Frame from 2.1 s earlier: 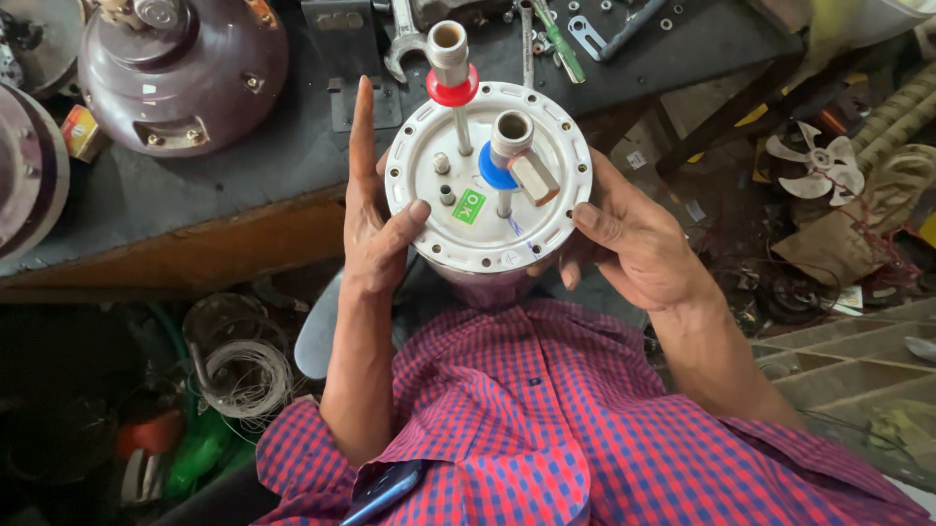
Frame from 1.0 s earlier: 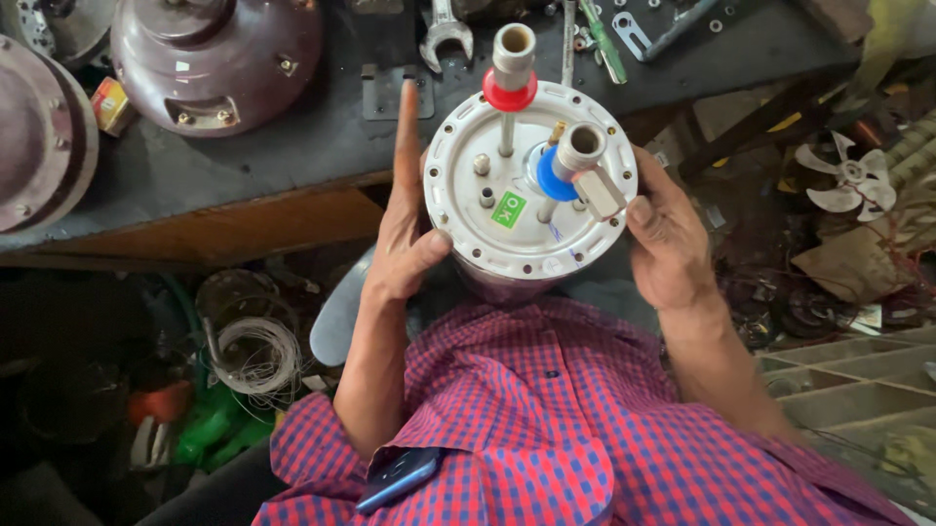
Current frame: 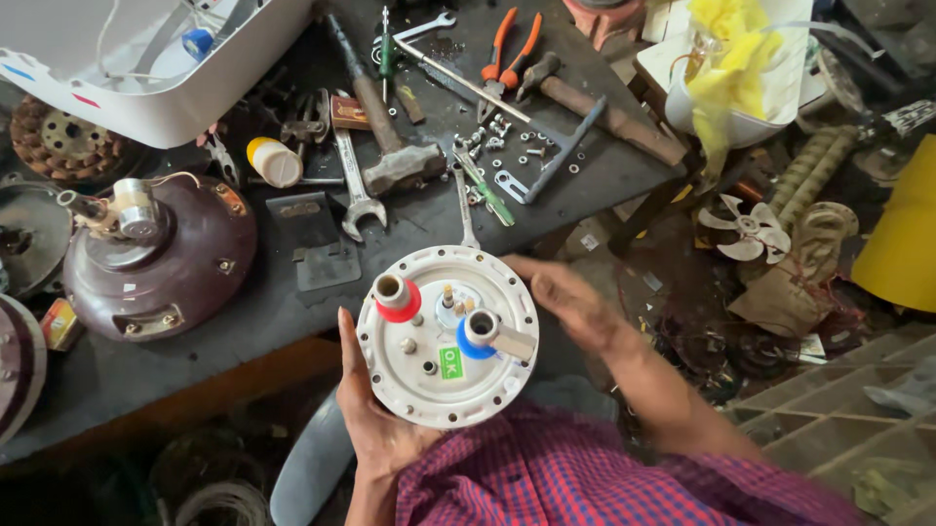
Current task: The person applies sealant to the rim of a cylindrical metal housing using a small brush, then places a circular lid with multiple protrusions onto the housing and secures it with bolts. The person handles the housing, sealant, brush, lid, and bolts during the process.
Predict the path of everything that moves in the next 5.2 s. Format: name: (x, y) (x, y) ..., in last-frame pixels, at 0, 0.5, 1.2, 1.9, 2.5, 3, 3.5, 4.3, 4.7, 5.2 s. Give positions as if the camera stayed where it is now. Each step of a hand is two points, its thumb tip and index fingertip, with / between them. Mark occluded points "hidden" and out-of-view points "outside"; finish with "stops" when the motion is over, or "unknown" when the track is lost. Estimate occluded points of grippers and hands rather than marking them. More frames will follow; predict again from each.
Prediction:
cylindrical housing with white lid and red and blue pipe fittings: (448, 336) (454, 337) (451, 332) (447, 333) (457, 333) (459, 335) (457, 334) (472, 344) (462, 345) (462, 345)
small steel bolt: hidden hidden (517, 225) (530, 319) (539, 320) hidden hidden hidden hidden hidden
left hand: (460, 405)/(340, 311) (441, 378)/(364, 312) (465, 404)/(349, 307) (465, 407)/(343, 309) (467, 402)/(354, 310) (471, 401)/(357, 311) (474, 408)/(350, 310) (514, 355)/(363, 249) (500, 370)/(368, 241) (495, 371)/(387, 244)
right hand: (536, 279)/(488, 262) (494, 195)/(485, 171) (534, 242)/(528, 226) (550, 326)/(539, 307) (563, 343)/(558, 325) (546, 340)/(548, 314) (531, 346)/(544, 299) (542, 346)/(549, 314) (535, 352)/(543, 322) (536, 359)/(544, 321)

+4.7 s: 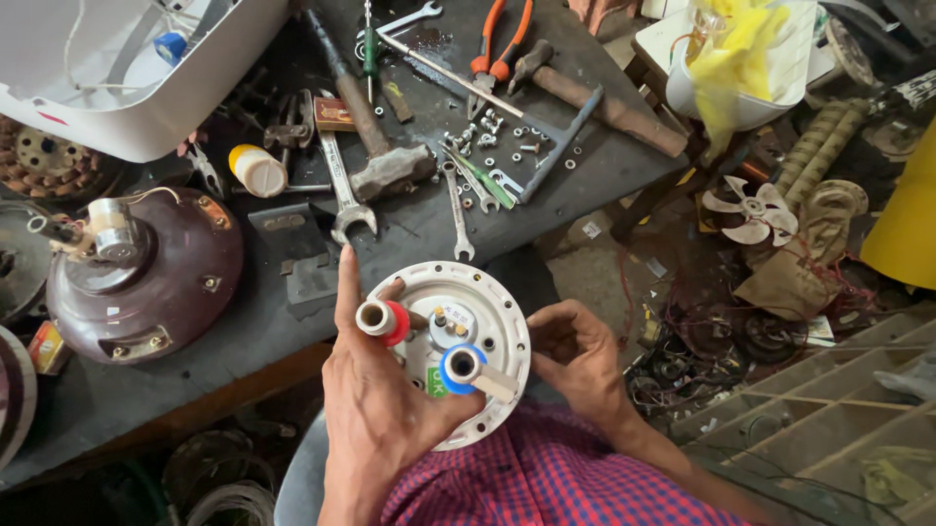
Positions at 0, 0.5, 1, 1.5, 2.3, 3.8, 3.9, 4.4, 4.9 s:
left hand: (479, 382)/(332, 253) (475, 383)/(353, 255) (477, 382)/(349, 255) (480, 375)/(358, 253) (474, 366)/(351, 246) (479, 362)/(357, 245) (475, 360)/(356, 245) (478, 372)/(363, 252) (487, 378)/(373, 257)
right hand: (524, 355)/(531, 323) (524, 363)/(531, 324) (526, 357)/(530, 321) (523, 355)/(531, 313) (530, 348)/(540, 317) (541, 346)/(517, 328) (546, 349)/(519, 333) (532, 351)/(530, 327) (537, 356)/(534, 328)

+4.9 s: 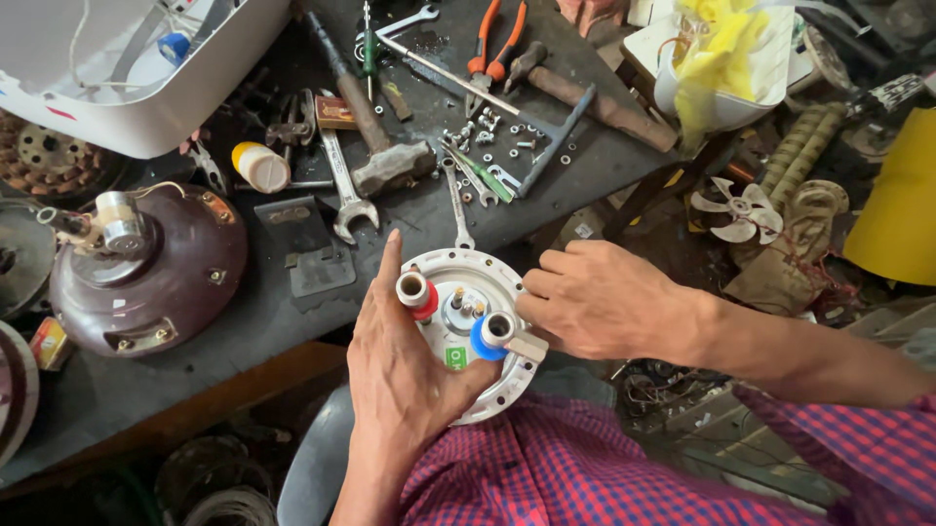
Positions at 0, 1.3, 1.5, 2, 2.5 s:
small steel bolt: hidden hidden hidden (506, 135) (526, 306)
right hand: (539, 334)/(536, 307) (496, 143)/(486, 128) (486, 145)/(474, 136) (513, 139)/(507, 130) (556, 309)/(531, 294)

